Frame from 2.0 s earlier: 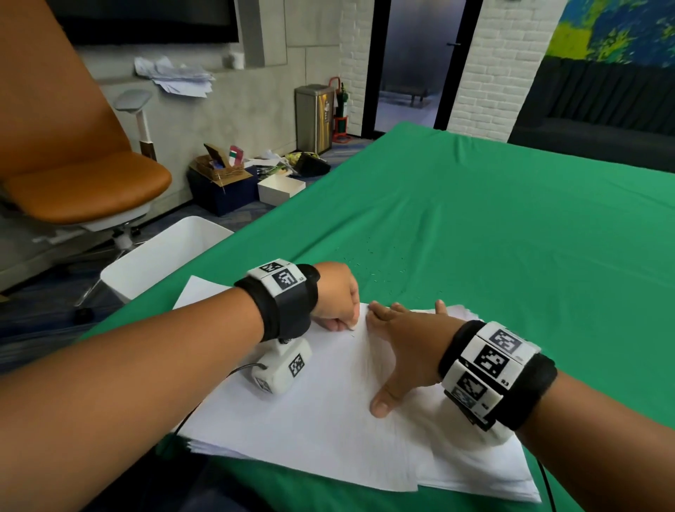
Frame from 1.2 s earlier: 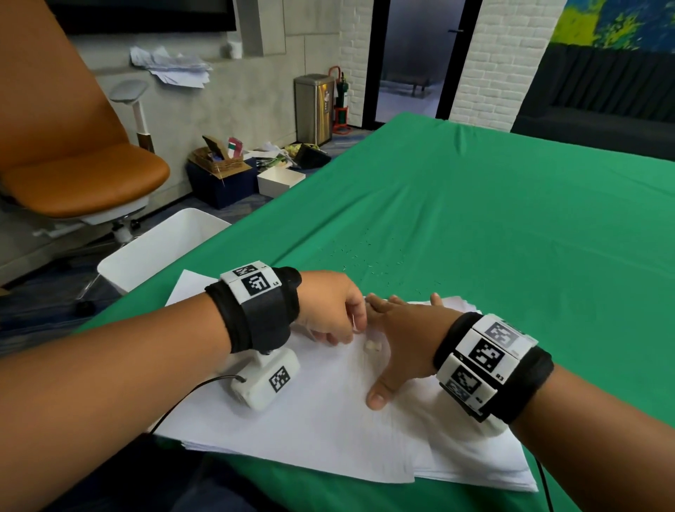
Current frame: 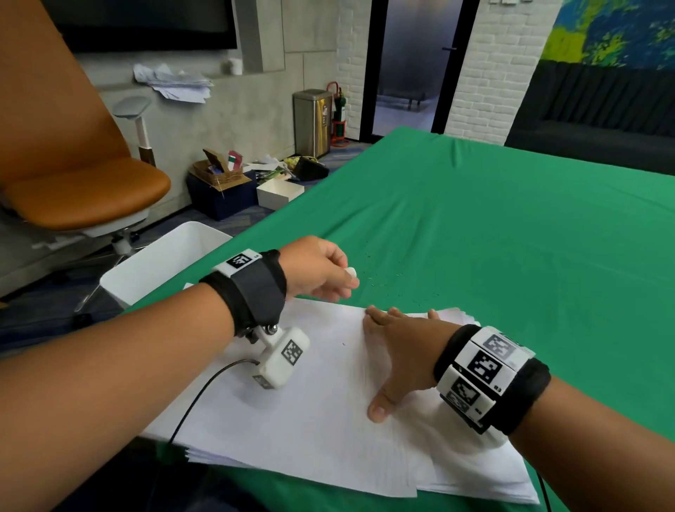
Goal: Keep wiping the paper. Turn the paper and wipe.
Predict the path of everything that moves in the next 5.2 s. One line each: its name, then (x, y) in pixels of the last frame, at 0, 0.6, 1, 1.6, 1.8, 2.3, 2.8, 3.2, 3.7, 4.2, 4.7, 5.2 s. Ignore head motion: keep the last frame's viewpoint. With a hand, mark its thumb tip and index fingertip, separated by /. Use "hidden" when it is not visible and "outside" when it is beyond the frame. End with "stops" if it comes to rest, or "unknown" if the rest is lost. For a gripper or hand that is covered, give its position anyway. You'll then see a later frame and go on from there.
small white eraser: (351, 272) (339, 267) (358, 349) (357, 339) (353, 393) (346, 453) (350, 467) (316, 341) (304, 362) (296, 349) (299, 352) (305, 368)
stack of white paper sheets: (337, 397) (337, 397) (337, 397) (337, 397) (337, 397) (337, 397) (337, 397) (337, 397) (337, 397) (314, 375) (321, 362) (335, 365)
left hand: (355, 284)/(344, 270) (343, 279)/(333, 266) (358, 351)/(361, 343) (352, 335)/(352, 342) (344, 389)/(348, 390) (344, 445)/(347, 443) (348, 454)/(348, 457) (317, 347)/(316, 350) (305, 360)/(308, 364) (298, 356)/(301, 350) (304, 356)/(308, 351) (315, 370)/(318, 374)
right hand: (373, 420)/(370, 314) (373, 419)/(370, 313) (371, 419)/(365, 317) (372, 420)/(368, 314) (372, 420)/(368, 313) (373, 422)/(370, 311) (372, 421)/(369, 311) (367, 421)/(371, 318) (303, 371)/(317, 342) (362, 320)/(362, 311) (387, 280)/(394, 277) (436, 342)/(456, 313)

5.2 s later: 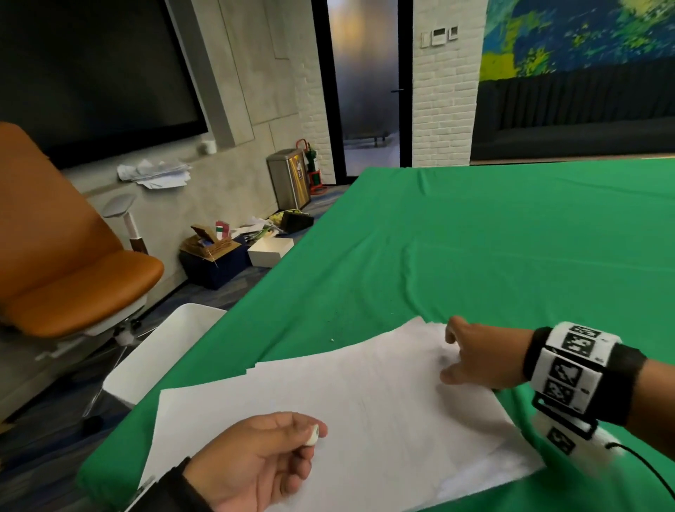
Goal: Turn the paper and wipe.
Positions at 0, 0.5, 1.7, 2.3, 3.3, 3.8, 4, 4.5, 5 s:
small white eraser: (312, 435) (316, 451) (404, 497) (390, 477) (217, 432) (256, 415) (247, 423) (307, 407) (312, 398)
stack of white paper sheets: (346, 422) (355, 443) (372, 465) (371, 472) (368, 475) (377, 468) (375, 468) (375, 461) (381, 466)
left hand: (321, 436)/(328, 438) (322, 453)/(327, 455) (410, 492)/(421, 494) (394, 481)/(406, 477) (221, 443)/(227, 437) (262, 426)/(266, 418) (265, 446)/(261, 417) (318, 414)/(316, 408) (320, 406)/(317, 403)
right hand: (438, 377)/(451, 342) (450, 392)/(444, 318) (482, 386)/(468, 375) (458, 376)/(456, 366) (510, 443)/(544, 426) (514, 451)/(507, 421) (520, 493)/(504, 428) outside/(418, 416) (450, 501)/(430, 404)

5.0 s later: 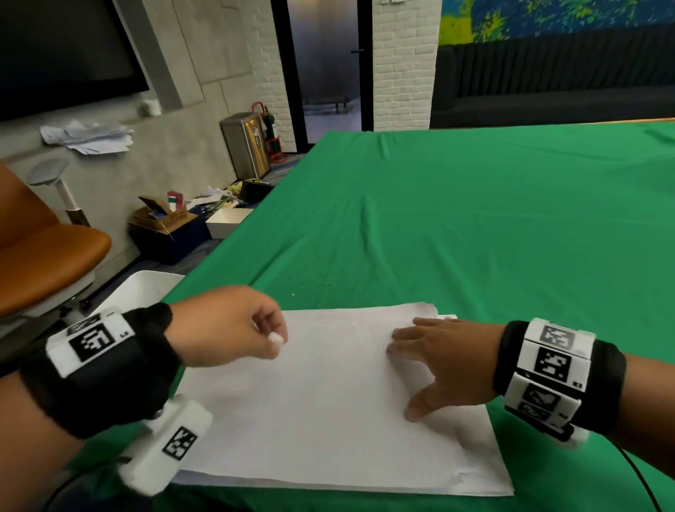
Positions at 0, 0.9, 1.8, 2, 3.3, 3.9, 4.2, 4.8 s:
small white eraser: (275, 340) (367, 320) (371, 331) (374, 319) (377, 326) (378, 372) (380, 345) (366, 315)
left hand: (283, 347)/(280, 344) (367, 325)/(365, 324) (370, 331)/(365, 335) (373, 320)/(370, 325) (378, 323)/(372, 327) (376, 372)/(370, 370) (379, 349)/(372, 351) (369, 318)/(363, 320)
right hand: (402, 415)/(387, 342) (411, 414)/(393, 319) stops

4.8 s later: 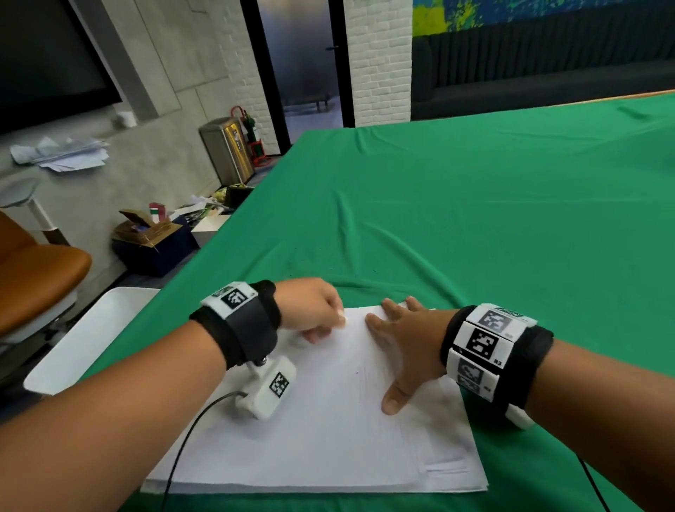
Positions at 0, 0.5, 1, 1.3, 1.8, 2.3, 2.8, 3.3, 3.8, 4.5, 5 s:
small white eraser: (342, 316) (340, 291) (355, 341) (349, 334) (360, 346) (352, 326) (358, 325) (359, 354) (358, 390) (348, 335) (349, 315)
left hand: (345, 318)/(339, 321) (340, 291)/(338, 292) (351, 347)/(350, 345) (347, 338)/(346, 337) (358, 348)/(356, 349) (353, 329)/(352, 328) (358, 328)/(356, 328) (357, 359)/(355, 358) (355, 390)/(356, 389) (344, 337)/(343, 344) (345, 314)/(352, 316)
right hand: (389, 414)/(372, 315) (390, 412)/(375, 309) (389, 417)/(370, 323) (391, 414)/(370, 319) (388, 414)/(368, 320) (389, 410)/(368, 314) (391, 410)/(369, 315) (389, 410)/(370, 315) (389, 411)/(369, 314) (387, 411)/(369, 315) (404, 435)/(371, 313)

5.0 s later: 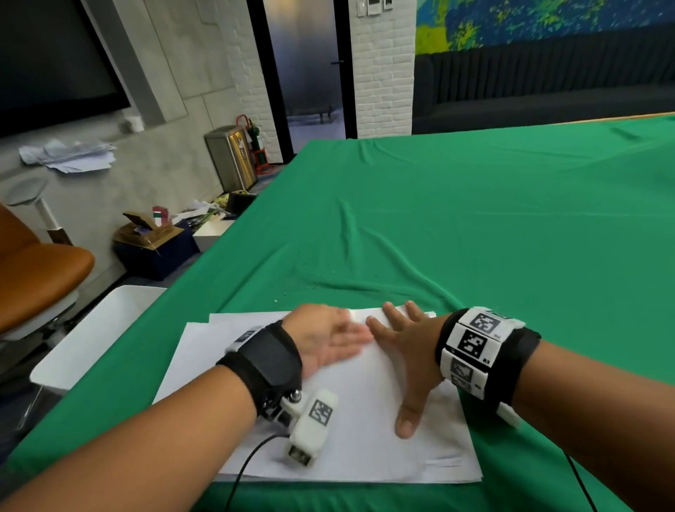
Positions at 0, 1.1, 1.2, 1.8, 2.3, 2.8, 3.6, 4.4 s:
small white eraser: (352, 316) (367, 318) (369, 322) (366, 316) (356, 301) (370, 335) (367, 336) (370, 346)
left hand: (348, 314)/(355, 316) (368, 321)/(367, 322) (368, 325)/(367, 327) (362, 317)/(360, 326) (351, 301)/(351, 307) (364, 336)/(365, 337) (365, 336)/(364, 335) (367, 346)/(366, 346)

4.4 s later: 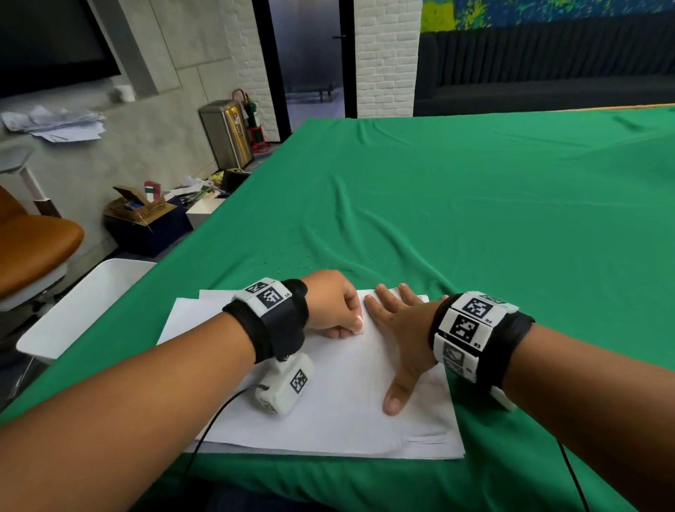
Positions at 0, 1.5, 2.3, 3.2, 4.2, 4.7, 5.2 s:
small white eraser: (359, 325) (359, 303) (354, 298) (359, 324) (358, 387) (351, 367) (352, 368)
left hand: (356, 325)/(355, 325) (361, 303)/(359, 307) (352, 298)/(355, 300) (359, 327)/(359, 320) (353, 386)/(356, 386) (349, 371)/(348, 368) (351, 372)/(350, 373)
right hand: (392, 409)/(372, 295) (394, 410)/(379, 292) (391, 338)/(380, 282) (384, 395)/(379, 285) (385, 403)/(379, 289) stops

